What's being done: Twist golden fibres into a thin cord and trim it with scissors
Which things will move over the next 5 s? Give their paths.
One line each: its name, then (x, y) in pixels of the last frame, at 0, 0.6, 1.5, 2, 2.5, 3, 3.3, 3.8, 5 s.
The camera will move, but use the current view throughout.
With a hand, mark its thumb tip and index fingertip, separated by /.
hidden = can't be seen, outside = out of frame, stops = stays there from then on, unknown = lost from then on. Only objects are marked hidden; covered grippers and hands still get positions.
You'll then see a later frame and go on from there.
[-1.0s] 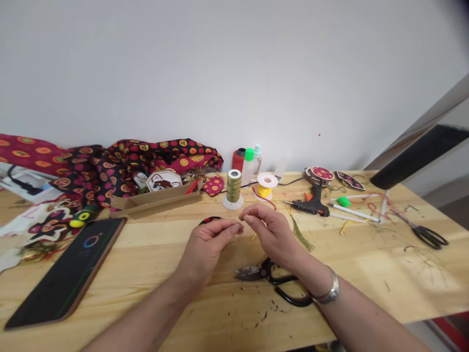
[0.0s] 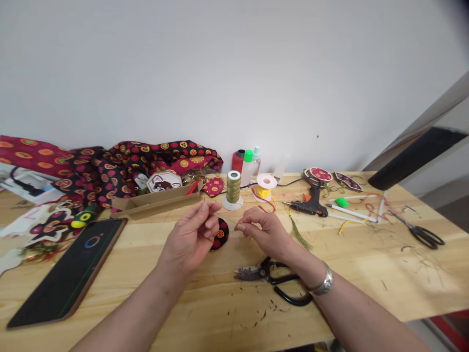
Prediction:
thin golden fibre cord: (218, 215) (181, 219) (176, 257) (179, 250) (181, 246) (179, 250) (196, 237) (230, 244) (226, 232)
large black-handled scissors: (271, 276) (271, 276) (277, 286) (336, 249) (326, 238) (333, 243) stops
left hand: (211, 204)/(211, 206) (177, 222)/(168, 232) (161, 253)/(154, 255) (167, 247)/(160, 243) (168, 239)/(161, 245) (166, 245)/(158, 240) (196, 236)/(191, 241) (236, 243)/(240, 258) (227, 230)/(230, 233)
right hand: (238, 225)/(241, 236) (244, 218)/(241, 219) (304, 303)/(279, 277) (341, 259)/(331, 253) (337, 253)/(328, 249) (322, 210)/(324, 217) (286, 217)/(279, 221) (229, 242)/(231, 239) (227, 239)/(226, 251)

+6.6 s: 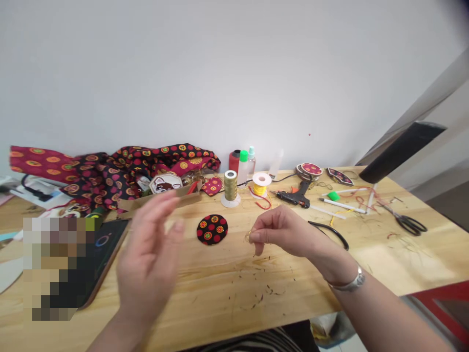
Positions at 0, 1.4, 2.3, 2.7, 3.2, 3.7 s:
thin golden fibre cord: (248, 237) (247, 239) (225, 236) (225, 237) (227, 242) (234, 250)
large black-handled scissors: (321, 230) (321, 230) (316, 234) (321, 235) (288, 276) (274, 279)
left hand: (188, 222)/(183, 199) (241, 246)/(243, 256) (231, 233)/(232, 235) (227, 234)/(230, 235) (228, 237)/(231, 240) (236, 247)/(242, 246)
right hand: (249, 236)/(254, 247) (258, 229)/(258, 239) (331, 246)/(319, 232) (339, 247)/(327, 234) (285, 306)/(278, 286) (260, 297)/(268, 293)

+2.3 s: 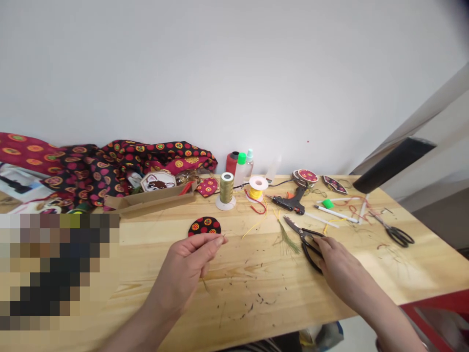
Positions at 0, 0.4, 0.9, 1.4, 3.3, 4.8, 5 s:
thin golden fibre cord: (218, 242) (218, 242) (220, 247) (227, 256) (206, 243) (213, 247) (219, 244)
large black-handled scissors: (310, 242) (314, 243) (282, 288) (267, 292) (262, 328) (327, 256) (327, 256)
left hand: (224, 238)/(226, 240) (221, 239)/(223, 240) (221, 243)/(224, 246) (229, 254)/(236, 252) (210, 239)/(211, 236) (215, 247)/(217, 242) (221, 244)/(223, 241)
right hand: (324, 255)/(313, 240) (331, 255)/(320, 242) (277, 319)/(270, 296) (251, 309)/(260, 303) outside/(267, 326) (244, 263)/(243, 273) (244, 247)/(243, 259)

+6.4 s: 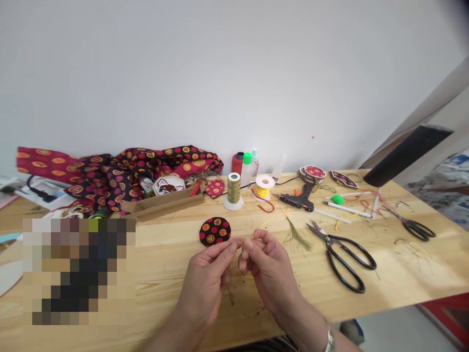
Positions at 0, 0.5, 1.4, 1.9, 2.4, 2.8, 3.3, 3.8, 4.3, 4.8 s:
left hand: (239, 244)/(242, 240) (242, 245)/(243, 236) (241, 246)/(242, 242) (242, 245)/(243, 243) (244, 245)/(244, 242) (243, 246)/(243, 241) (242, 246)/(244, 241) (241, 245)/(244, 252) (239, 244)/(241, 244) (241, 243)/(242, 241)
right hand: (245, 239)/(254, 238) (243, 239)/(252, 237) (244, 241)/(254, 240) (242, 240)/(246, 242) (246, 237)/(254, 233) (244, 239)/(254, 236) (245, 245)/(250, 239) (246, 245)/(250, 238) (243, 249)/(246, 242) (247, 249)/(242, 249)

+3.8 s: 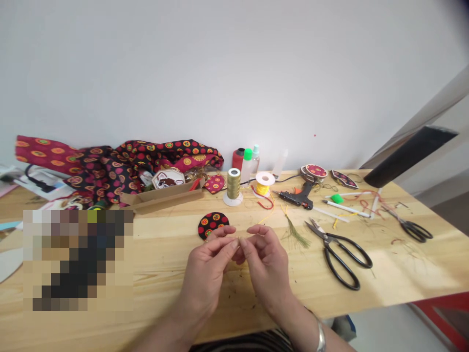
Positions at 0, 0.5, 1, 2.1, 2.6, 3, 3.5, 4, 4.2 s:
thin golden fibre cord: (240, 242) (238, 243) (239, 242) (246, 246) (247, 240) (248, 243) (249, 244) (243, 239) (239, 235)
left hand: (239, 240)/(242, 247) (237, 239)/(239, 238) (239, 238)/(241, 236) (248, 246)/(251, 239) (249, 242)/(255, 240) (250, 245)/(255, 245) (253, 248)/(253, 250) (240, 237)/(242, 234) (237, 234)/(239, 231)
right hand: (244, 240)/(249, 234) (241, 244)/(244, 237) (245, 244)/(240, 244) (247, 238)/(245, 247) (255, 233)/(255, 244) (253, 232)/(255, 242) (251, 233)/(253, 243) (248, 234)/(236, 222) (242, 237)/(228, 227)

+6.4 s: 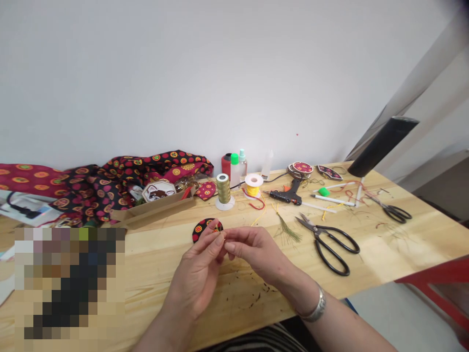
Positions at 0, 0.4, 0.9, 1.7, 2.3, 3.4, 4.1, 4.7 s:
thin golden fibre cord: (224, 240) (224, 239) (221, 231) (240, 243) (233, 255) (202, 241) (226, 256) (231, 253)
left hand: (223, 236)/(222, 230) (221, 233)/(220, 228) (201, 232)/(199, 222) unknown
right hand: (224, 245)/(212, 241) (228, 241)/(229, 248) (243, 228)/(245, 233) (243, 235)/(243, 243) (240, 248)/(235, 257) (271, 217)/(265, 220) (224, 257)/(219, 255) (232, 248)/(234, 252)

